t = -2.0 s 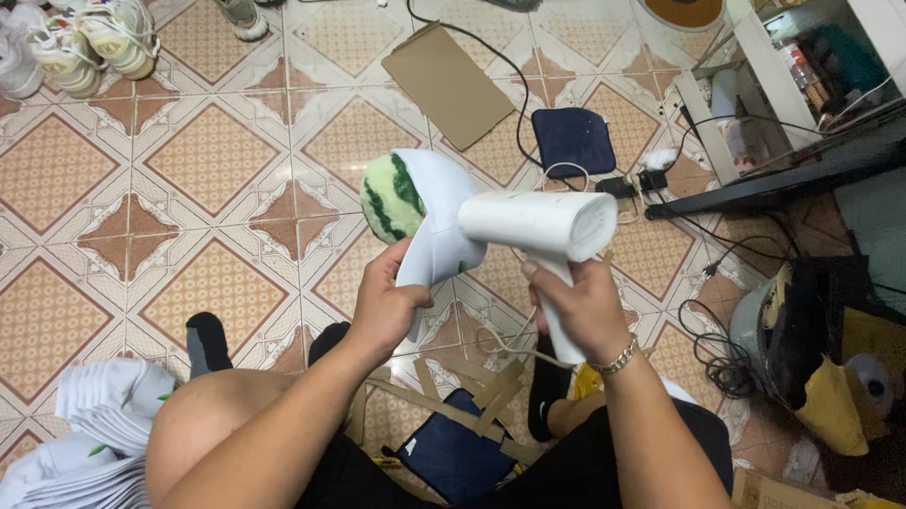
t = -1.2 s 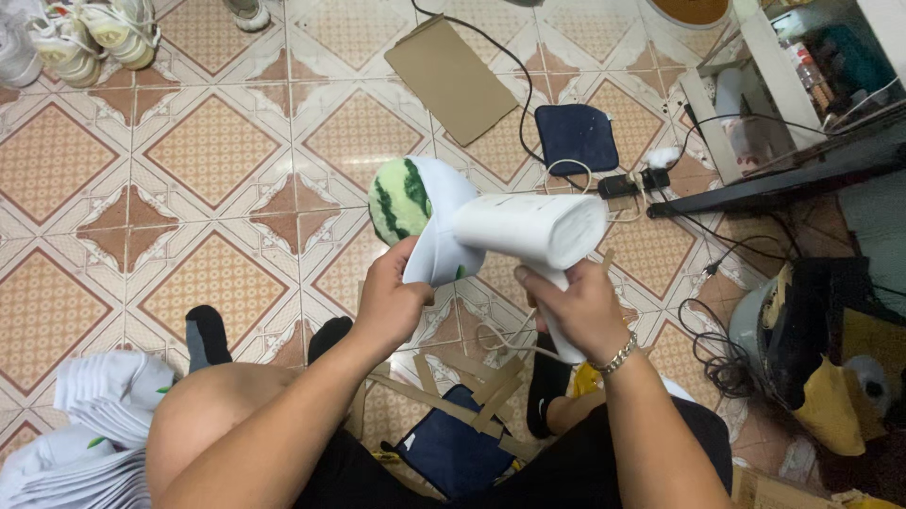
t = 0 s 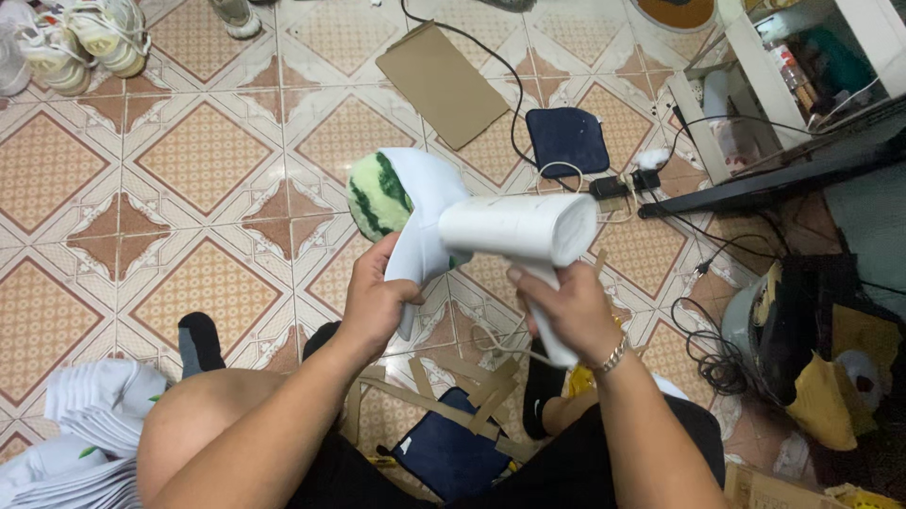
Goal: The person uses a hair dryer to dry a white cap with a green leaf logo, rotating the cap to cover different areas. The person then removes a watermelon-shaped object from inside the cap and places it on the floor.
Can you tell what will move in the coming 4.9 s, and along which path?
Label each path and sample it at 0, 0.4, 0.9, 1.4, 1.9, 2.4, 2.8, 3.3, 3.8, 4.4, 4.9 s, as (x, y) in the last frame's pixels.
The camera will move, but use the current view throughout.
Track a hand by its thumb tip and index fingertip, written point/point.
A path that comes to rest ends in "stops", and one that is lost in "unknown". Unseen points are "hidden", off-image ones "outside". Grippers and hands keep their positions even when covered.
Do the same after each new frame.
white cap with green leaf logo: (426, 216) (423, 223) (420, 223) (415, 223) (409, 221) (412, 223) (426, 214) (442, 217) (438, 214) (520, 228) (502, 241)
white handheld dryer: (525, 236) (526, 239) (525, 234) (515, 245) (494, 264) (507, 252) (524, 243) (548, 229) (547, 235) (644, 203) (624, 208)
watermelon-shaped plush ball: (378, 197) (380, 203) (370, 203) (367, 203) (364, 207) (367, 208) (378, 194) (391, 194) (386, 191) (462, 167) (525, 144)
left hand: (415, 296)/(428, 241) (418, 295)/(426, 242) (414, 289)/(421, 241) (410, 289)/(418, 237) (410, 287)/(418, 239) (414, 291)/(421, 241) (419, 299)/(429, 238) (425, 304)/(438, 247) (420, 302)/(436, 242) (460, 322)/(476, 257) (423, 239)/(452, 246)
right hand: (510, 278)/(510, 271) (511, 283)/(512, 277) (507, 277)/(509, 273) (498, 289)/(502, 283) (487, 299)/(491, 288) (492, 292)/(495, 285) (510, 284)/(515, 274) (524, 271)/(527, 262) (524, 274)/(528, 258) (610, 217)/(587, 217) (593, 232)/(562, 217)

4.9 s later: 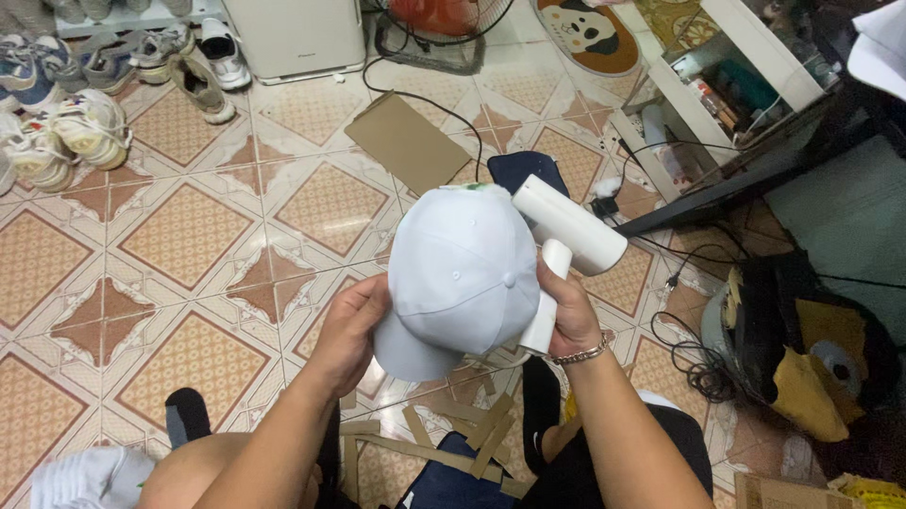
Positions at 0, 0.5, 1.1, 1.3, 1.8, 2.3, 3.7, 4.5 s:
white cap with green leaf logo: (460, 277) (460, 291) (431, 272) (397, 254) (387, 245) (388, 255) (391, 262) (400, 265)
white handheld dryer: (566, 235) (562, 233) (561, 233) (546, 245) (497, 271) (483, 282) (488, 274) (502, 267)
watermelon-shaped plush ball: (467, 188) (465, 210) (366, 244) (332, 241) (329, 231) (335, 243) (338, 248) (344, 247)
left hand: (384, 283)/(413, 287) (395, 289)/(407, 293) (383, 283)/(387, 296) (371, 277)/(378, 287) (379, 279)/(382, 291) (380, 280)/(380, 293) (383, 286)/(384, 298) (384, 288)/(386, 301)
right hand: (542, 260)/(514, 248) (534, 271)/(532, 265) (525, 253)/(534, 251) (523, 271)/(521, 268) (483, 301)/(479, 296) (472, 310)/(468, 302) (476, 308)/(473, 298) (484, 301)/(483, 293)

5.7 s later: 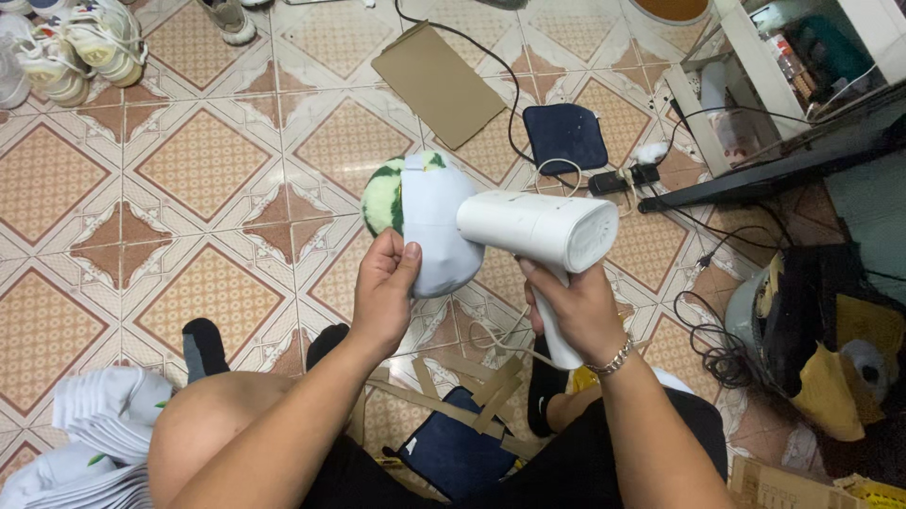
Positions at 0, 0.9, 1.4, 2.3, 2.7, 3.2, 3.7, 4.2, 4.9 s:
white cap with green leaf logo: (439, 228) (434, 232) (434, 231) (432, 227) (448, 224) (461, 238) (442, 242) (473, 241) (466, 252)
white handheld dryer: (542, 238) (532, 248) (533, 244) (533, 242) (595, 216) (611, 217) (578, 239) (611, 212) (587, 222)
watermelon-shaped plush ball: (382, 199) (383, 202) (381, 202) (377, 201) (385, 194) (400, 194) (386, 193) (457, 150) (463, 186)
left hand: (413, 244)/(416, 261) (415, 246)/(417, 264) (416, 247)/(415, 266) (411, 247)/(412, 266) (412, 242)/(411, 259) (419, 250)/(413, 257) (400, 233)/(396, 251) (416, 255)/(417, 219) (373, 205)/(404, 214)
right hand: (526, 269)/(523, 258) (518, 283)/(519, 275) (518, 282)/(515, 272) (519, 280)/(516, 269) (564, 240)/(559, 237) (568, 242)/(572, 237) (557, 272)/(554, 259) (574, 230)/(557, 223) (551, 255)/(542, 248)

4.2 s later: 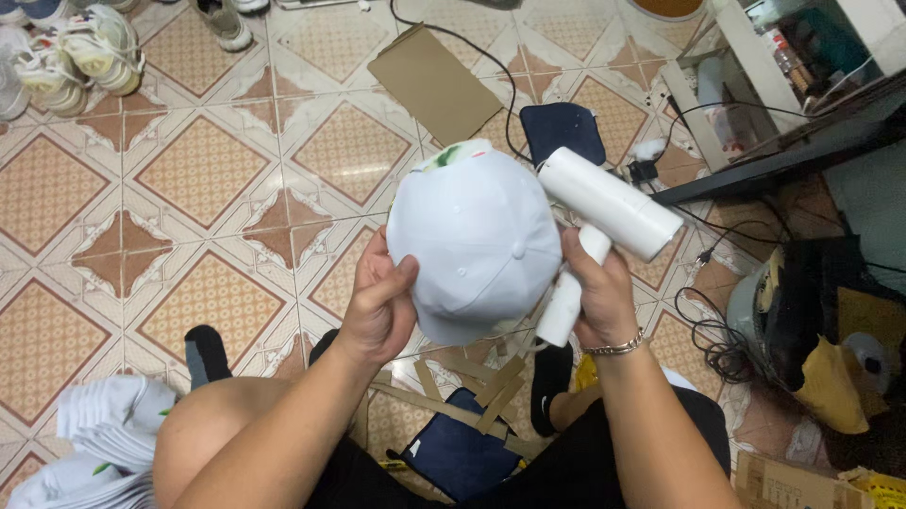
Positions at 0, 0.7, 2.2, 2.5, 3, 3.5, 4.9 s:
white cap with green leaf logo: (470, 245) (464, 256) (493, 361) (466, 247) (467, 246) (419, 215) (439, 217)
white handheld dryer: (606, 213) (583, 224) (538, 240) (601, 222) (569, 244) (536, 256) (516, 277)
watermelon-shaped plush ball: (453, 156) (459, 191) (469, 338) (440, 312) (467, 319) (410, 281) (400, 261)
left hand: (414, 260)/(414, 224) (371, 211)/(402, 220) (496, 343)/(490, 320) (436, 254)/(442, 232) (438, 258)/(447, 242) (398, 230)/(408, 219) (426, 249)/(430, 231)
right hand: (570, 233)/(553, 225) (548, 258)/(539, 251) (505, 285)/(522, 271) (548, 257)/(558, 245) (514, 278)/(523, 255) (515, 290)/(521, 277) (503, 304)/(511, 266)

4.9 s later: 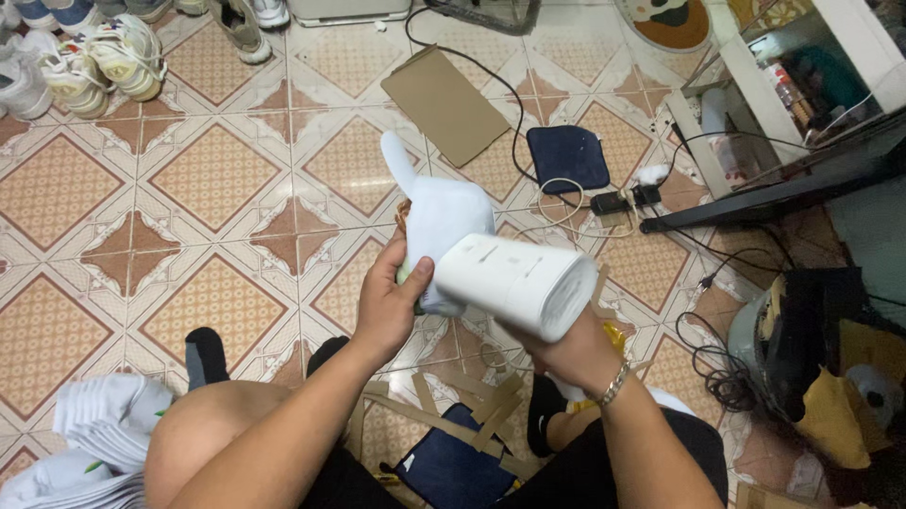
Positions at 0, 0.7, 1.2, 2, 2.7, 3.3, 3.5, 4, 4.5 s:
white cap with green leaf logo: (444, 226) (442, 227) (441, 231) (443, 229) (430, 221) (430, 224) (426, 214) (440, 227) (424, 220)
white handheld dryer: (520, 287) (533, 269) (524, 281) (528, 282) (520, 281) (520, 279) (523, 280) (527, 276) (553, 268)
watermelon-shaped plush ball: (405, 269) (404, 265) (400, 267) (404, 268) (388, 263) (387, 259) (384, 254) (399, 265) (407, 292)
left hand: (431, 257)/(435, 239) (431, 257)/(430, 237) (427, 256)/(433, 246) (431, 263)/(427, 241) (414, 253)/(411, 245) (407, 247)/(413, 233) (405, 242)/(414, 238) (423, 257)/(425, 239) (381, 228)/(394, 222)
right hand: (506, 314)/(515, 276) (505, 311)/(512, 277) (506, 312)/(512, 287) (504, 314)/(509, 293) (498, 316)/(504, 288) (497, 310)/(503, 288) (500, 315)/(505, 292) (502, 309)/(509, 304) (526, 305)/(535, 291)

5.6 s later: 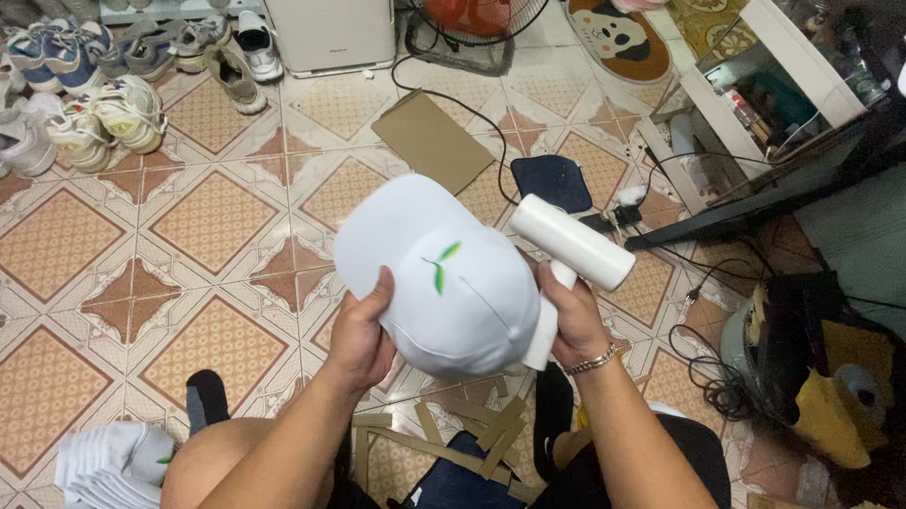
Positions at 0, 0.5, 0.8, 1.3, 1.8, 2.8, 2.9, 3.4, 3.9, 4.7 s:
white cap with green leaf logo: (442, 280) (380, 247) (371, 251) (370, 250) (374, 247) (371, 253) stops
white handheld dryer: (569, 253) (568, 265) (516, 303) (515, 299) (520, 298) (507, 315) (512, 304) (515, 300) (517, 296) (505, 310)
left hand: (380, 268)/(405, 252) (315, 253)/(342, 234) (322, 237)/(339, 237) (328, 243)/(329, 235) stops
right hand: (546, 270)/(529, 261) (539, 294)/(537, 293) (501, 342)/(501, 332) (489, 329)/(490, 328) (494, 333)/(494, 333) (487, 347)/(485, 340) (490, 338)/(489, 335) (492, 332)/(493, 332) (493, 329)/(494, 329) (488, 344)/(485, 339)

